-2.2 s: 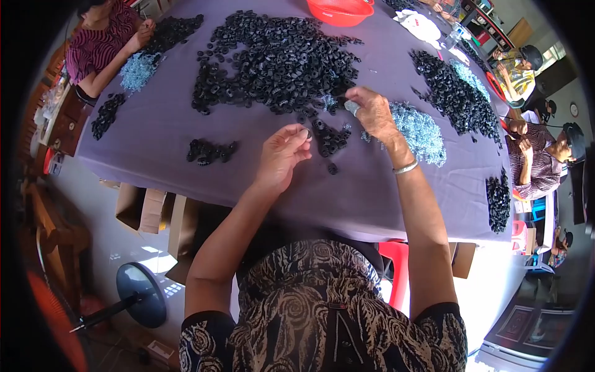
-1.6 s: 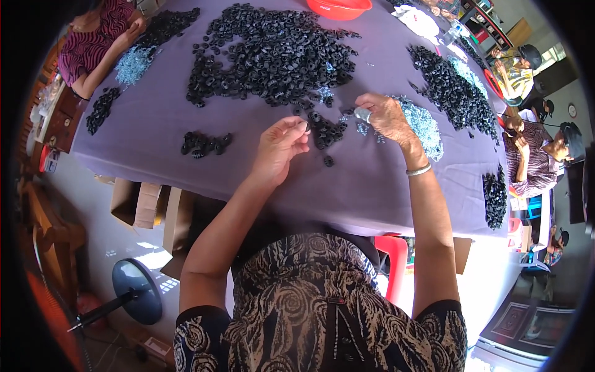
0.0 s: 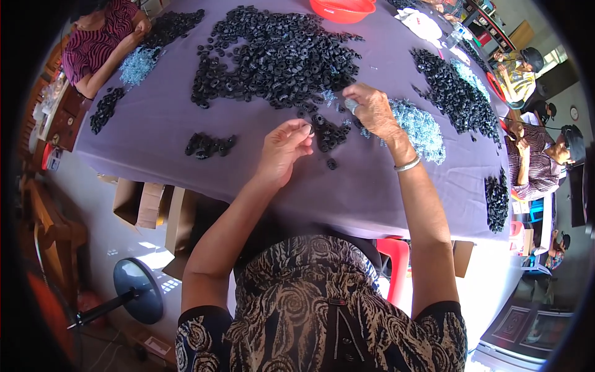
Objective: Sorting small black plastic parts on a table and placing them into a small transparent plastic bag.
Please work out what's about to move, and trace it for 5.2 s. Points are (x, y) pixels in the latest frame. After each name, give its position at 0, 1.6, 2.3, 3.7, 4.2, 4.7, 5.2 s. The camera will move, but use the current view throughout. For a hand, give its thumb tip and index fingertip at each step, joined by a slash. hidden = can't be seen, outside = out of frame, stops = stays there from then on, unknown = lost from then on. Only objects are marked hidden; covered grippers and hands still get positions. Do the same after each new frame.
right hand: (349, 105)/(345, 97) (349, 102)/(347, 99) (354, 95)/(352, 90) (356, 102)/(353, 98) (373, 101)/(365, 98) (368, 102)/(363, 98) (374, 106)/(372, 103)

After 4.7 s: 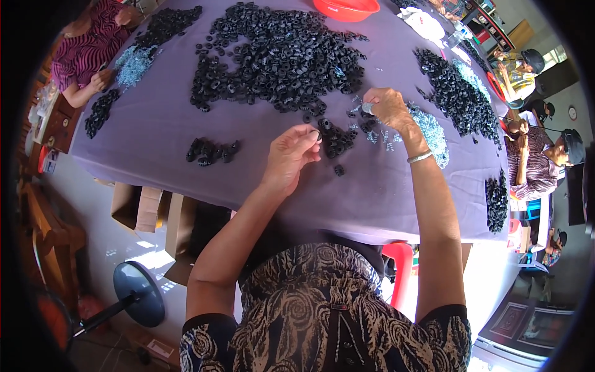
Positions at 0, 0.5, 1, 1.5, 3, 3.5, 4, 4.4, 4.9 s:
left hand: (314, 133)/(317, 133) (314, 135)/(317, 133) (324, 149)/(324, 138) (325, 138)/(324, 128) (375, 117)/(374, 120) (380, 122)/(379, 119) (378, 120)/(378, 117) (367, 110)/(371, 106) (346, 96)/(348, 91)
right hand: (373, 105)/(367, 100) (379, 109)/(376, 105) (381, 113)/(378, 108) (375, 113)/(376, 108) (377, 131)/(381, 121) (382, 127)/(386, 119) (388, 128)/(387, 124) (401, 120)/(401, 115) (409, 118)/(408, 113)

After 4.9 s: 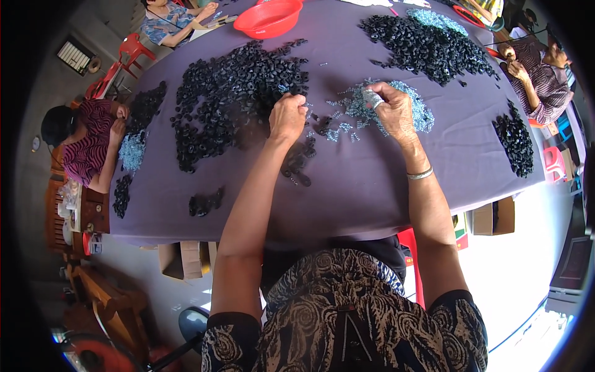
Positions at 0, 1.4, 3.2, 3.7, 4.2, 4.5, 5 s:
left hand: (304, 106)/(304, 100) (320, 112)/(322, 107) (326, 125)/(332, 119) (301, 108)/(308, 100) (318, 133)/(314, 126) (316, 128)/(312, 120) (319, 120)/(316, 113)
right hand: (370, 98)/(366, 92) (365, 102)/(362, 98) (362, 105)/(359, 102) stops

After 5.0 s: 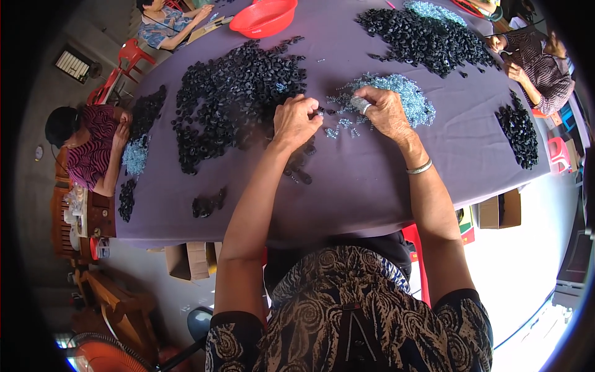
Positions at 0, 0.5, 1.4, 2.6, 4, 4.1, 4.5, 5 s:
left hand: (318, 116)/(315, 109) (317, 114)/(318, 112) (306, 124)/(303, 120) (304, 119)/(304, 112) (294, 169)/(287, 160) (291, 169)/(284, 160) (297, 166)/(290, 159) (282, 160)/(286, 153)
right hand: (360, 103)/(357, 99) (360, 104)/(357, 99) (362, 104)/(357, 99) (336, 127)/(333, 121) (311, 178)/(305, 170) (310, 182)/(306, 174) (317, 161)/(312, 154) (325, 160)/(318, 153)

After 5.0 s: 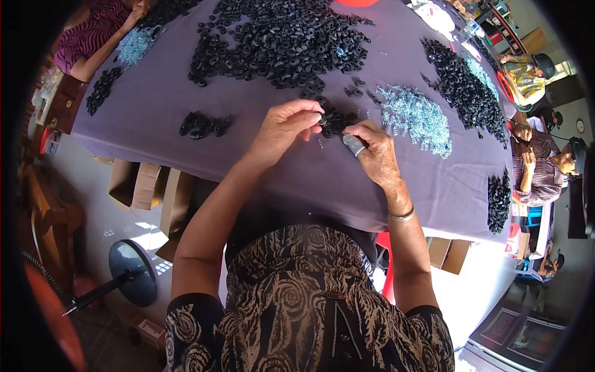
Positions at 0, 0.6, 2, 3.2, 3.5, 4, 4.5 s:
small black plastic ring: (322, 119) (319, 118) (334, 131) (328, 120) (328, 120) (317, 115) (319, 112)
left hand: (317, 118)/(322, 113) (313, 113)/(321, 111) (330, 132)/(336, 127) (323, 123)/(328, 114) (324, 125)/(328, 117) (316, 117)/(320, 111) (316, 116)/(318, 107)
right hand: (350, 140)/(348, 130) (351, 149)/(351, 136) (374, 116)/(372, 110) (340, 115)/(338, 109) (334, 116)/(331, 109) (327, 135)/(322, 113) (377, 99)/(376, 91)

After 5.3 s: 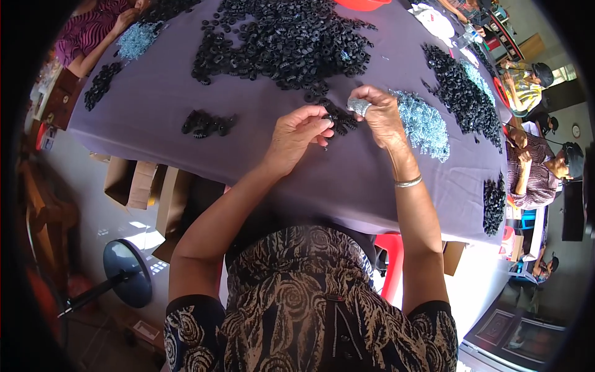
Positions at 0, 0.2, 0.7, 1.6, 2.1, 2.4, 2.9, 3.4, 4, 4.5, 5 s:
small bunch of assembled black plastic parts: (207, 124) (207, 124) (207, 124) (207, 124) (207, 124) (207, 124) (207, 124) (207, 124) (211, 117) (218, 119) (196, 129)
small black plastic ring: (328, 118) (329, 117) (327, 117) (326, 121) (331, 123) (334, 121) (364, 142) (320, 123) hidden hidden hidden
left hand: (325, 122)/(328, 113) (326, 123)/(329, 114) (325, 122)/(327, 113) (324, 126)/(328, 117) (328, 127)/(332, 120) (329, 127)/(332, 117) (360, 149)/(364, 138) (315, 127)/(313, 116) (232, 124)/(217, 97) (247, 120)/(210, 88) (214, 126)/(211, 123)
right hand: (351, 103)/(350, 100) (342, 110)/(338, 103) (337, 116)/(331, 108) (333, 122)/(329, 119) (342, 126)/(334, 118) (358, 103)/(342, 123) (375, 131)/(340, 142) (391, 106)/(381, 132) (406, 126)/(403, 129) (408, 129)/(404, 135) (406, 133)/(403, 133)

